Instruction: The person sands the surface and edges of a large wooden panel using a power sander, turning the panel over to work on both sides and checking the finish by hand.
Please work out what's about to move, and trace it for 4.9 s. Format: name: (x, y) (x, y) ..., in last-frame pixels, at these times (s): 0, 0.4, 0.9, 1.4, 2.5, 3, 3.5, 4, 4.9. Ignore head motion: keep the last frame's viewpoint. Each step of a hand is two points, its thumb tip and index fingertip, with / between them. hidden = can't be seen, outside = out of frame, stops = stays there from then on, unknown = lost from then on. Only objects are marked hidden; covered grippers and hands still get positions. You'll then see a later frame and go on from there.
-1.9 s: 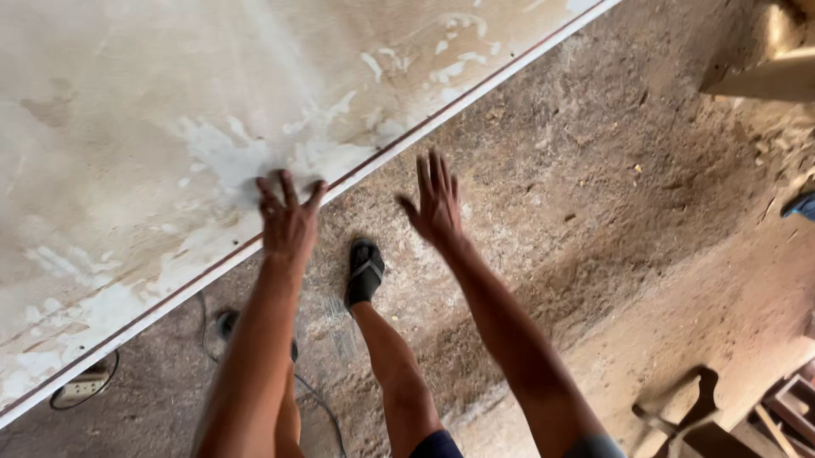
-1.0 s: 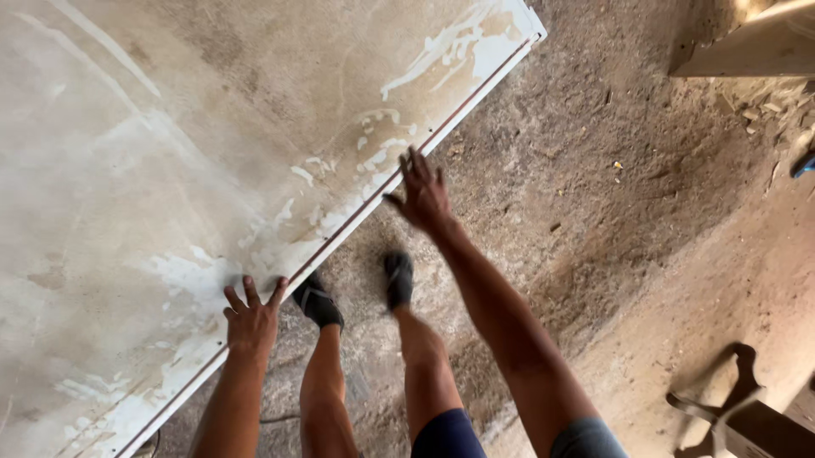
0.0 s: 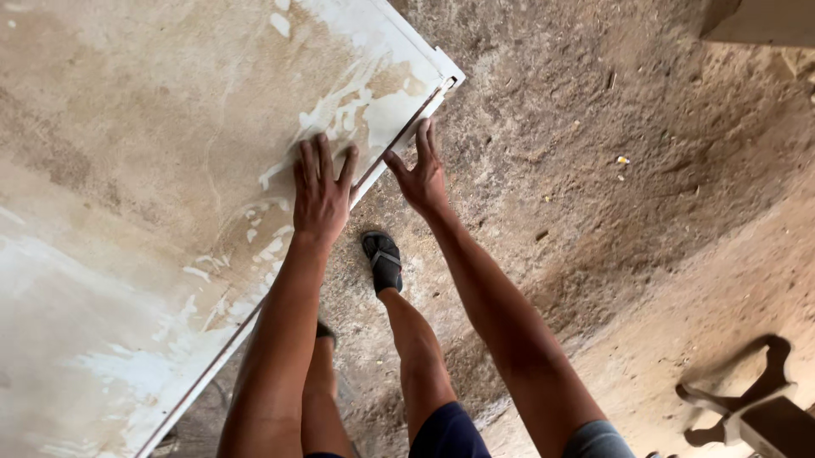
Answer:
left hand: (356, 197)/(350, 150) (363, 210)/(352, 166) (423, 147)/(411, 82) (421, 152)/(409, 87) (254, 431)/(210, 416) outside outside outside outside
right hand: (384, 158)/(426, 124) (377, 175)/(412, 146) (370, 214)/(397, 176) (371, 213)/(402, 173) (498, 306)/(515, 273) (406, 293)/(413, 247) (310, 446)/(298, 397) outside/(231, 436) outside

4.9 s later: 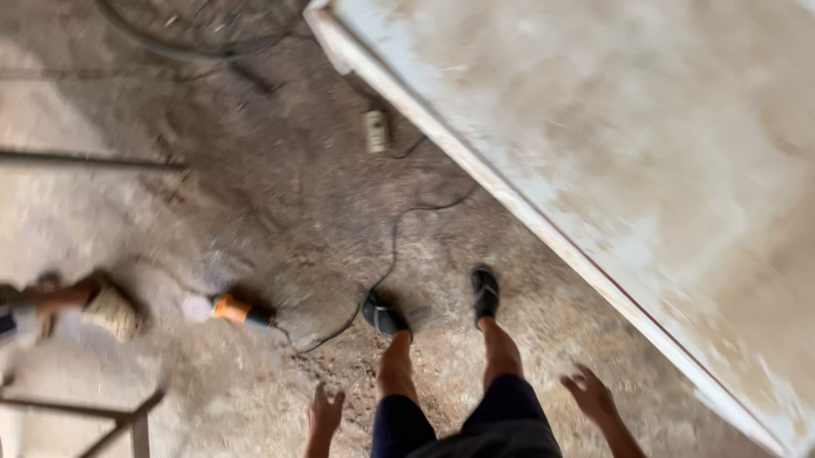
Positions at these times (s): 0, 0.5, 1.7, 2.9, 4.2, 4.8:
large wooden panel with white paint patches: (649, 146) (649, 146) (649, 146) (791, 207) outside outside
orange corded power sander: (232, 309) (298, 227) outside outside (809, 369) outside
left hand: (349, 376)/(323, 358) (322, 244)/(302, 252) outside/(633, 422) (615, 230)/(613, 231) (606, 241)/(606, 240) (602, 237)/(605, 235)
right hand: (553, 371)/(574, 355) (561, 388)/(584, 365) (638, 453)/(615, 402) (751, 410)/(754, 405) (729, 348)/(721, 343) (733, 357)/(726, 341)

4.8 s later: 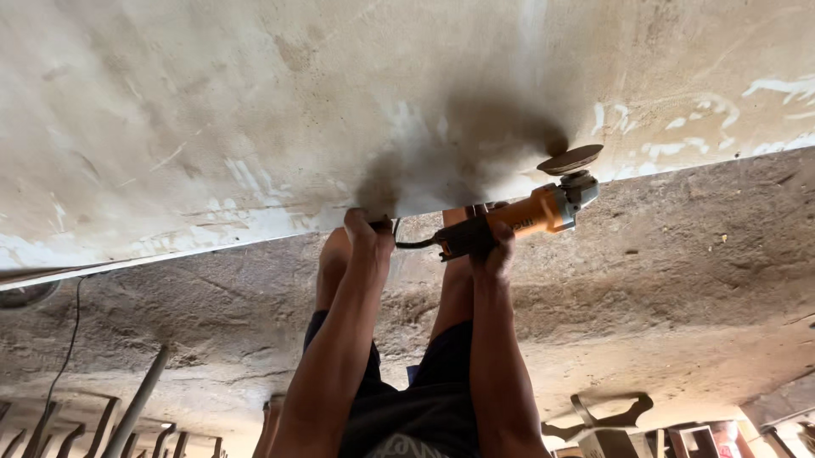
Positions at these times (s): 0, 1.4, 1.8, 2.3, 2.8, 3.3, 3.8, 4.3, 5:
large wooden panel with white paint patches: (382, 102) outside hidden outside outside hidden hidden hidden hidden
orange corded power sander: (525, 218) (214, 244) hidden hidden hidden hidden hidden hidden hidden
left hand: (367, 208)/(369, 199) outside outside outside outside unknown
right hand: (501, 231)/(497, 207) (174, 340)/(202, 252) unknown

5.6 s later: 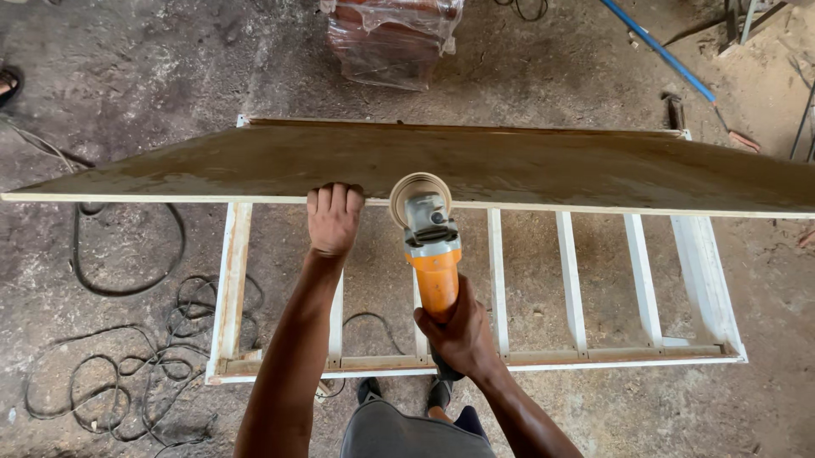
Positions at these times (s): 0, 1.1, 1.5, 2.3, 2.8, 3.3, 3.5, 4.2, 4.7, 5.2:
large wooden panel with white paint patches: (439, 163) (519, 130) (499, 125) (440, 155) (491, 136) (526, 143) (547, 141) (523, 140) (466, 156) (426, 152)
orange corded power sander: (436, 280) (600, 263) (647, 266) (427, 270) (552, 269) (687, 275) (746, 275) (590, 281) (449, 263) (396, 269)
left hand: (355, 196)/(353, 192) (322, 176)/(323, 174) (329, 166)/(323, 178) (355, 185)/(353, 184) (329, 173)/(321, 182) (298, 212)/(307, 208) (301, 213)/(314, 212) (345, 153)/(345, 139) (334, 184)/(332, 177) (322, 193)/(322, 183)
right hand: (420, 311)/(445, 277) (568, 287)/(595, 267) (601, 289)/(627, 271) (413, 299)/(437, 270) (526, 295)/(553, 275) (649, 300)/(671, 277) (701, 295)/(724, 277) (568, 308)/(586, 283) (438, 298)/(459, 263) (385, 299)/(406, 265)

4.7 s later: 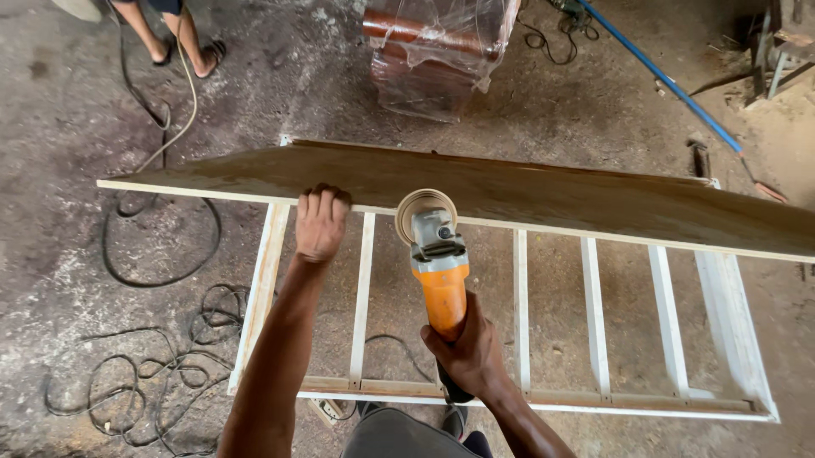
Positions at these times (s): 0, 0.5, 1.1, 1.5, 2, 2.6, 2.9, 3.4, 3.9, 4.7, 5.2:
large wooden panel with white paint patches: (471, 188) (449, 183) (502, 153) (528, 149) (492, 167) (478, 173) (490, 162) (467, 146) (473, 150) (530, 130) (578, 215)
orange corded power sander: (443, 295) (389, 296) (508, 285) (665, 292) (582, 321) (507, 289) (494, 276) (591, 265) (474, 256) (767, 258) outside
left hand: (340, 205)/(338, 198) (328, 212)/(328, 203) (292, 190)/(290, 191) (266, 195)/(268, 195) (438, 189)/(436, 180) (425, 193)/(430, 188) (415, 185)/(419, 183) (374, 168)/(376, 162) (386, 165)/(388, 166) (384, 160)/(387, 161) (457, 270)/(477, 255)
right hand: (429, 330)/(453, 296) (375, 326)/(399, 293) (484, 313)/(514, 293) (627, 316)/(657, 290) (549, 352)/(577, 332) (483, 315)/(513, 291) (475, 306)/(506, 277) (554, 288)/(581, 273) (456, 286)/(480, 260) (724, 276)/(749, 260) outside

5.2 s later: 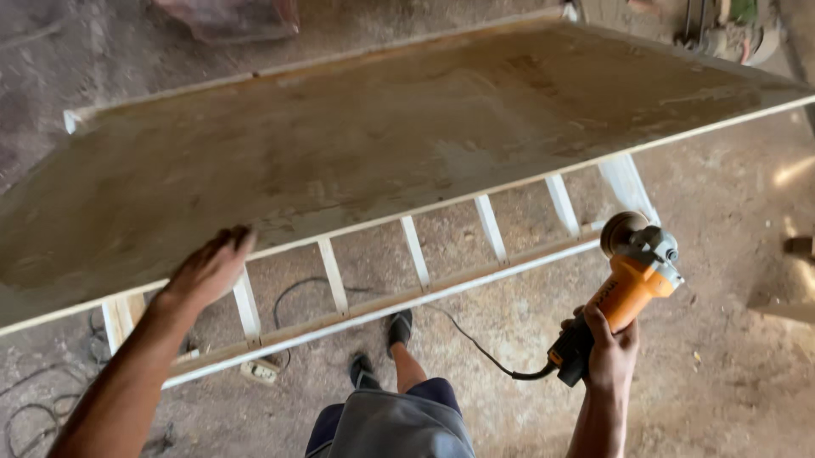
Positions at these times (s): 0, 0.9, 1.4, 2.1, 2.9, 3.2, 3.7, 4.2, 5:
large wooden panel with white paint patches: (369, 146) (401, 267) (400, 266) (445, 229) (493, 198) (488, 203) (485, 216) stops
orange corded power sander: (621, 299) (626, 454) (640, 457) (696, 434) (682, 400) (688, 391) (670, 362) (666, 350) (643, 364)
left hand: (228, 253)/(246, 230) (359, 336)/(371, 319) (346, 364)/(355, 344) (425, 402)/(429, 369) (647, 282)/(657, 278) (637, 279)/(644, 273) (601, 298)/(623, 278) (593, 306)/(612, 285) (588, 304)/(609, 284)
right hand: (588, 305)/(596, 300) outside outside (684, 438)/(674, 436) (685, 400)/(665, 397) (692, 390)/(669, 385) (674, 360)/(654, 358) (672, 349)/(651, 349) (649, 361)/(627, 363)

